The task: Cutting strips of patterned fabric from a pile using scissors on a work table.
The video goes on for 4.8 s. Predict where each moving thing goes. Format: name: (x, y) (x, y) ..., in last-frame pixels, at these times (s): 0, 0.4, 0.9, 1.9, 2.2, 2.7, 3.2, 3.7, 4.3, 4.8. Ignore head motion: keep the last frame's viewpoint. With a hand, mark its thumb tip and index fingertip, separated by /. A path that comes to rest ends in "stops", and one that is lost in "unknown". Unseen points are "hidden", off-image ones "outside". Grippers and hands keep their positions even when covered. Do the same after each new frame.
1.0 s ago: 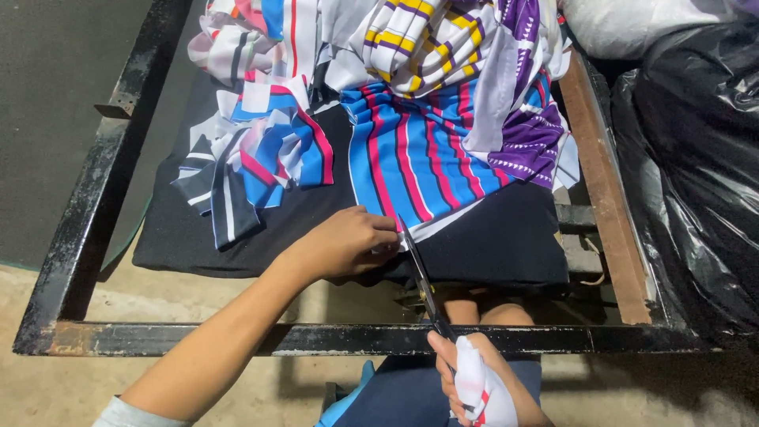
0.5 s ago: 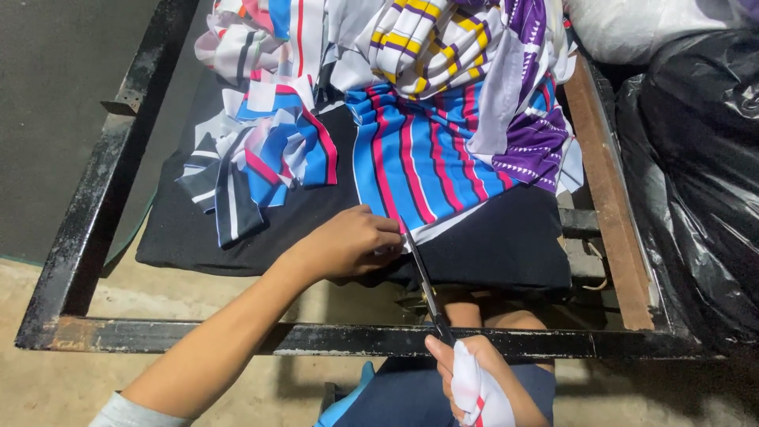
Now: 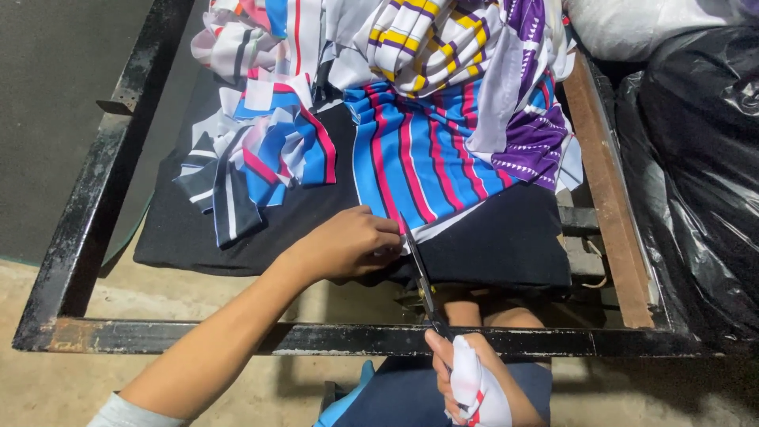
black fabric scissors: (429, 299) (428, 297) (430, 296) (433, 293) (430, 291) (431, 290) (427, 289) (425, 286) stops
left hand: (393, 260)/(394, 253) (394, 262)/(392, 256) (395, 265)/(394, 258) (392, 246)/(376, 166) (391, 247)/(372, 165) stops
right hand: (430, 330)/(453, 372) (425, 325)/(450, 370) (425, 323)/(457, 357) (432, 318)/(451, 365) (427, 313)/(448, 359) (430, 308)/(447, 355) (424, 310)/(452, 341) (425, 304)/(439, 342) (424, 302)/(439, 338) (411, 293)/(440, 335)

